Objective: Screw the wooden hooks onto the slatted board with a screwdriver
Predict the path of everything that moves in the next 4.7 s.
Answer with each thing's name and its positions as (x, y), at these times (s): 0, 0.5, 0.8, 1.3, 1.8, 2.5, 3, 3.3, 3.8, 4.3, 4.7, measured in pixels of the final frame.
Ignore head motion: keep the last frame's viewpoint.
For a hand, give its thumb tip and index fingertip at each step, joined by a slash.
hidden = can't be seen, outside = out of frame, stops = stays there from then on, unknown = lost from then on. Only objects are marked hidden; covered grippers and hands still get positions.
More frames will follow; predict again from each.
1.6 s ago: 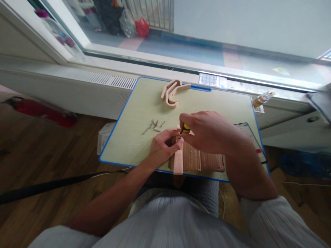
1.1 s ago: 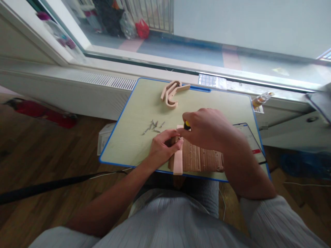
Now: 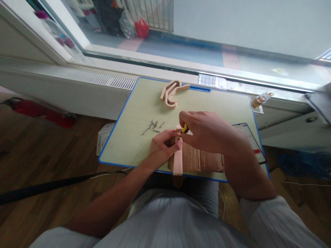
right hand: (186, 132)/(184, 128) (181, 130)/(187, 130) (180, 130)/(186, 128) (187, 130)/(189, 129) (188, 132)/(185, 127) (188, 132)/(187, 126) (180, 127)/(191, 128) (191, 130)/(185, 127) (192, 129)/(188, 129) (188, 128)/(190, 126) (189, 128)/(189, 128)

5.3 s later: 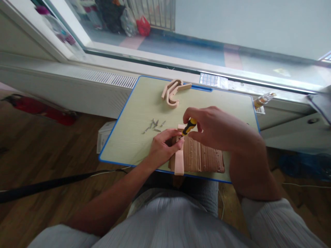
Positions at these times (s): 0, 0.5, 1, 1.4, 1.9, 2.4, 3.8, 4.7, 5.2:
right hand: (194, 130)/(187, 126) (185, 124)/(195, 125) (191, 129)/(185, 123) (187, 126)/(191, 124) (184, 126)/(186, 121) (191, 127)/(190, 125) (181, 124)/(189, 124) (193, 129)/(184, 125) (184, 125)/(194, 125)

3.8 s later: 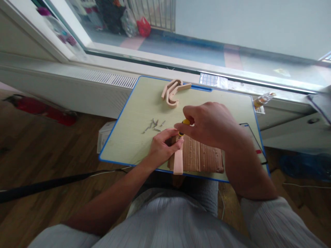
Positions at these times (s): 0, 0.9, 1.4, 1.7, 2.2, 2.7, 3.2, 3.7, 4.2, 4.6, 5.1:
right hand: (180, 123)/(188, 124) (192, 128)/(183, 125) (183, 125)/(193, 125) (183, 127)/(190, 122) (191, 129)/(189, 128) (182, 127)/(187, 122) (192, 133)/(187, 132) (181, 128)/(188, 125) (191, 129)/(185, 128) (187, 127)/(190, 127) (181, 125)/(192, 125)

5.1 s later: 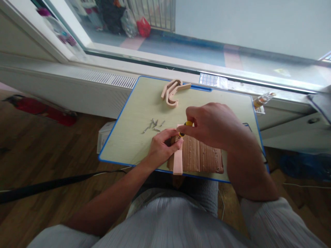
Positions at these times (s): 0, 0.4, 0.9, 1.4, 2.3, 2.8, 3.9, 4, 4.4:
yellow and black screwdriver: (188, 125) (185, 124) (186, 126) (185, 126) (183, 125) (186, 131) (186, 128) (186, 125) (187, 124)
wooden hook: (178, 154) (178, 154) (178, 154) (179, 154) (181, 152) (179, 156) (180, 152) (180, 150) (181, 146)
right hand: (181, 125)/(192, 125) (186, 129)/(184, 125) (185, 128)/(189, 127) (176, 127)/(187, 126) (177, 130)/(182, 125) (187, 136)/(187, 134) (185, 129)/(186, 127) (184, 126)/(185, 125) (181, 122)/(187, 122)

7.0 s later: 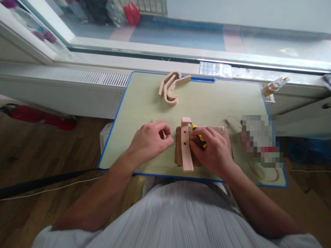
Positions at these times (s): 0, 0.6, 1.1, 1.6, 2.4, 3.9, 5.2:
yellow and black screwdriver: (199, 137) (196, 137) (196, 135) (196, 131) (193, 120) (196, 113) (196, 115)
wooden hook: (186, 144) (186, 144) (186, 143) (186, 139) (185, 133) (184, 137) (184, 136)
slatted wooden board: (198, 151) (198, 151) (198, 145) (201, 142) (200, 135) (198, 140) (198, 140)
small metal screw: (167, 137) (175, 138) (175, 136) (181, 135) hidden (182, 130) (184, 130)
left hand: (168, 137)/(168, 138) (178, 140)/(175, 142) (176, 140)/(174, 141) (181, 135)/(182, 135) (185, 130)/(188, 128) (185, 132)/(189, 130) (186, 133)/(188, 132)
right hand: (193, 142)/(191, 138) (190, 141)/(188, 140) (190, 139)/(188, 138) (191, 135)/(189, 133) (189, 127)/(187, 123) (187, 118)/(194, 116) (187, 119)/(193, 117)

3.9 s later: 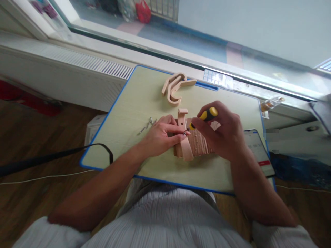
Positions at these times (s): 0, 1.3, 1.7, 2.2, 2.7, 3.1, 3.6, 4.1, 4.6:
yellow and black screwdriver: (204, 117) (203, 118) (199, 120) (197, 119) (199, 123) (200, 121) (195, 122) (190, 122) (189, 123)
small metal screw: (185, 132) (187, 133) (186, 134) (186, 136) (186, 141) (187, 145) hidden hidden hidden
left hand: (186, 135)/(190, 134) (187, 136)/(189, 136) (186, 135)/(183, 140) (188, 137)/(184, 141) (186, 139)/(186, 139) (167, 69)/(174, 61) (214, 118)/(203, 112) (192, 104)/(189, 98) (195, 106)/(195, 101)
right hand: (194, 120)/(201, 120) (193, 121)/(200, 121) (189, 125)/(193, 123) (186, 124)/(195, 124) (186, 126)/(197, 126) (184, 126)/(195, 128) (181, 127)/(186, 123) (176, 140)/(182, 133) (181, 138)/(187, 138)

